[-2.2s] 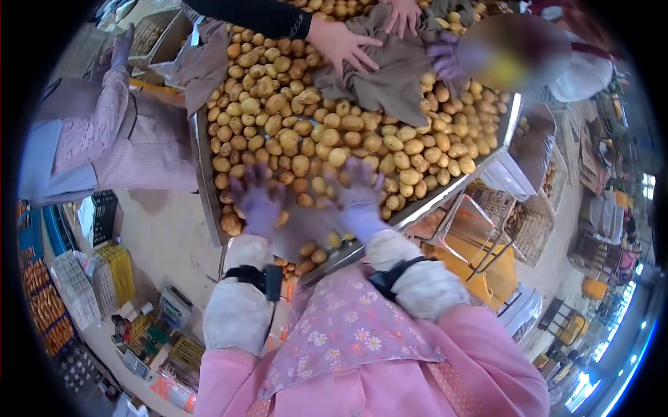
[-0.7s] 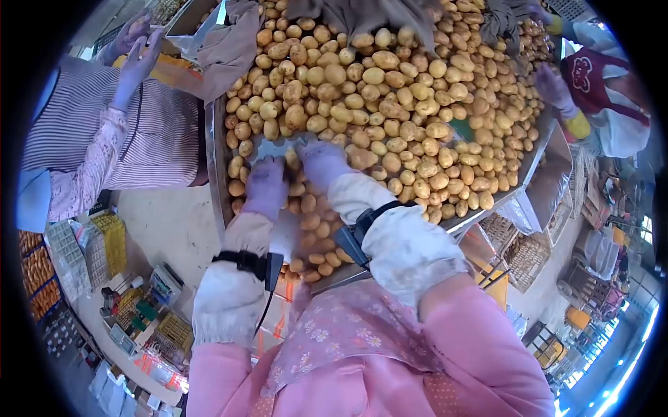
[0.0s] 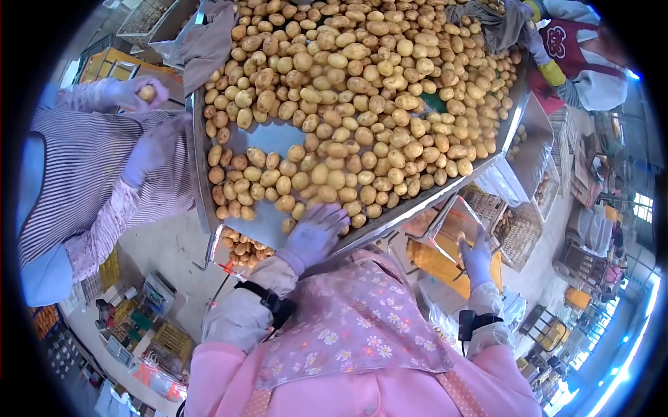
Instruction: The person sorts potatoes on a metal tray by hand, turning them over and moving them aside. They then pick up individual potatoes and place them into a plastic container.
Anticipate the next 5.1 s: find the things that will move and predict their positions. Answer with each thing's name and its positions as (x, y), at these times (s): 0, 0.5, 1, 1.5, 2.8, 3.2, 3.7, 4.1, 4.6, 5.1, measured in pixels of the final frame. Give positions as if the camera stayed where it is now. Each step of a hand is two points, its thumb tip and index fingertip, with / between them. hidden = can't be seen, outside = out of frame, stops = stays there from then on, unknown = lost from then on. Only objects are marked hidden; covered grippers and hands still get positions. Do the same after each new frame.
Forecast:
wire stand with clear orange-striped bag: hidden hidden hidden (243, 331) (257, 339) (265, 334) (245, 285) (246, 266) (236, 271) (214, 264)
yellow potato: hidden (339, 177) (405, 213) hidden hidden hidden hidden hidden hidden hidden
left hand: (340, 241)/(351, 221) (281, 237)/(281, 221) (270, 232)/(263, 211) (285, 330)/(277, 322) (290, 330)/(292, 327) (313, 326)/(314, 324) (304, 273)/(299, 272) (302, 259)/(303, 253) (306, 267)/(312, 261) (242, 255)/(246, 250)
right hand: (464, 233)/(470, 221) (334, 191)/(337, 179) (399, 220)/(407, 205) (322, 216)/(323, 184) (297, 252)/(287, 241) (293, 277)/(282, 261) (288, 281)/(279, 262) (288, 282)/(278, 265) (287, 282)/(278, 265) (347, 193)/(343, 158)

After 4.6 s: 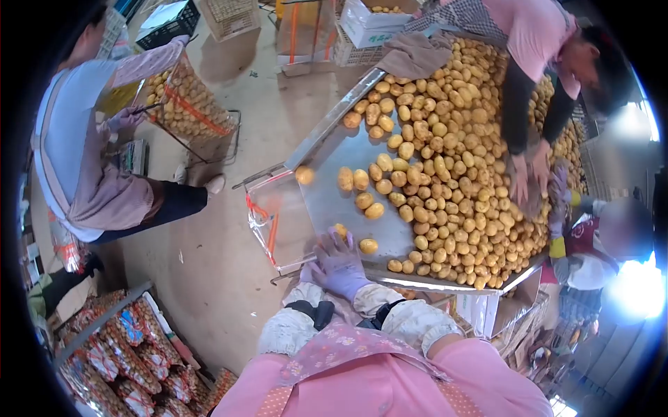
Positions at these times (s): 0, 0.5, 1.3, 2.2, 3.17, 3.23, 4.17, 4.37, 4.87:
wire stand with clear orange-striped bag: (282, 219) (302, 197) (434, 193) stops
left hand: (320, 267)/(323, 267) (294, 212)/(298, 211) (378, 235)/(391, 220) (410, 268)/(424, 250) (339, 165)/(341, 157) (343, 165)/(344, 158) (377, 255)/(393, 247) (339, 222)/(348, 211) (337, 190)/(343, 180)
right hand: (315, 267)/(317, 247) (415, 241)/(433, 218) (406, 221)/(415, 199) (437, 269)/(435, 261) (415, 167)/(434, 151) (400, 185)/(412, 162) (419, 245)/(430, 230) (406, 229)/(408, 217) (418, 247)/(419, 235)

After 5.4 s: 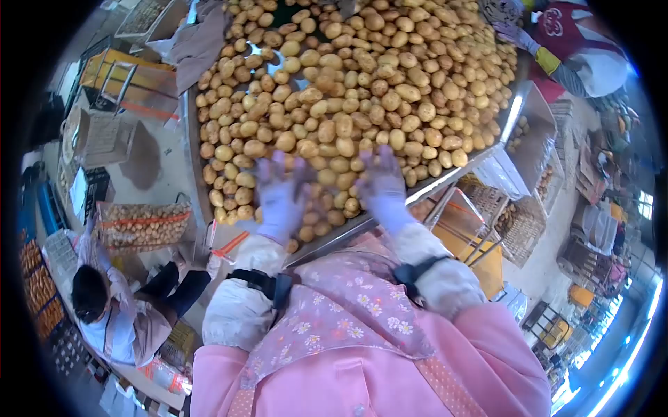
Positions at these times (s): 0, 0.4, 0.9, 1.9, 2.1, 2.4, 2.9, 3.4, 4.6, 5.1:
left hand: (298, 185)/(290, 161) (244, 218)/(236, 200) (260, 220)/(256, 199) (286, 220)/(285, 201) (332, 205)/(336, 180) (272, 195)/(273, 171) (281, 174)/(275, 145) (332, 205)/(337, 183) (243, 135)/(239, 121) (261, 239)/(260, 219)
right hand: (371, 180)/(376, 158) (289, 136)/(291, 102) (341, 174)/(333, 152) (428, 209)/(429, 192) (345, 183)/(339, 172) (346, 187)/(348, 163) (312, 159)/(306, 145) (385, 146)/(385, 132) (305, 172)/(283, 146) (364, 146)/(357, 117)

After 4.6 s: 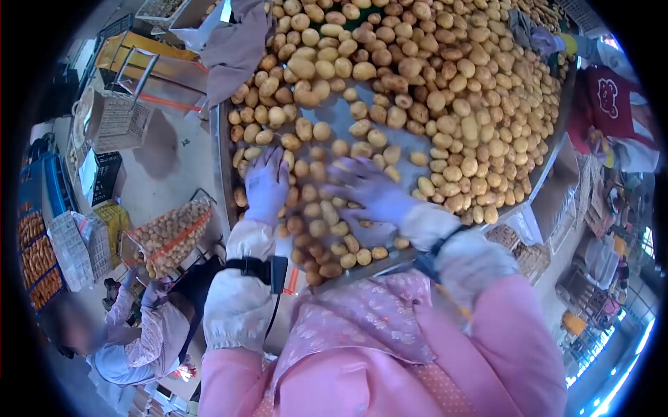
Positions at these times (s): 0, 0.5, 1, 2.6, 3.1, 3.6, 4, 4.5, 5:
yellow potato: hidden hidden hidden hidden hidden hidden (347, 195) (346, 194) (324, 201)
left hand: (284, 166)/(279, 148) (295, 271)/(295, 252) (320, 255)/(326, 241) (332, 215)/(329, 187) (302, 187)/(303, 168) (316, 206)/(310, 190) (316, 203)/(324, 183) (298, 192)/(295, 177) (320, 262)/(315, 240)
right hand: (348, 216)/(329, 188) (406, 192)/(405, 162) (326, 205)/(319, 198) (391, 203)/(393, 176) (367, 97)/(388, 71) (418, 225)/(415, 209) (425, 242)/(426, 227) (360, 214)/(355, 198) (333, 216)/(325, 201)

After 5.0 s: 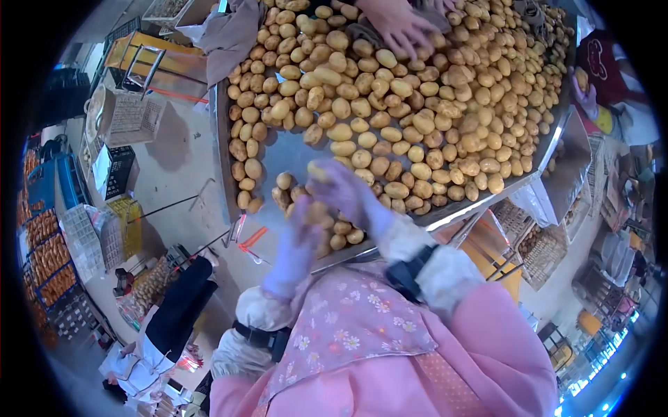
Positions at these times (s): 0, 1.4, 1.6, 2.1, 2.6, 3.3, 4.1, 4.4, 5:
yellow potato: hidden hidden hidden hidden hidden hidden (403, 211) (493, 237) hidden
left hand: (308, 227)/(304, 206) (275, 215)/(271, 193) (306, 226)/(307, 206) (267, 202)/(263, 187) (368, 228)/(374, 198) (303, 204)/(302, 194) (403, 224)/(412, 193) (354, 200)/(361, 185) (281, 107)/(274, 93)
right hand: (322, 181)/(315, 167) (393, 189)/(379, 167) (396, 185)/(396, 157) (297, 166)/(283, 157) (387, 209)/(385, 195) (345, 177)/(347, 156) (416, 191)/(408, 180) (483, 234)/(491, 221) (346, 66)/(352, 38)

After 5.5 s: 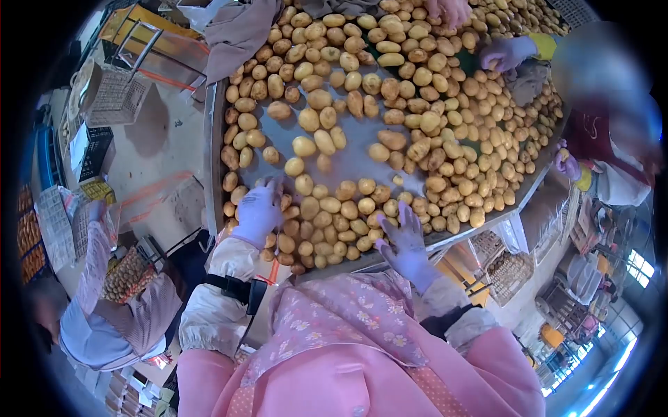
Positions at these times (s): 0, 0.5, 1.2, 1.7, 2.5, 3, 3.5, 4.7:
yellow potato: hidden hidden (392, 178) (458, 228) hidden hidden hidden hidden
left hand: (277, 195)/(279, 178) (342, 220)/(340, 198) (349, 263)/(359, 246) (334, 243)/(343, 225) (391, 168)/(402, 148) (391, 222)/(394, 193) (330, 242)/(337, 227) (260, 206)/(262, 190)
right hand: (382, 237)/(386, 211) (368, 231)/(358, 211) (388, 192)/(386, 183) (454, 226)/(462, 208) (379, 220)/(383, 204) (407, 219)/(417, 200) (407, 231)/(404, 218) (345, 252)/(342, 238)

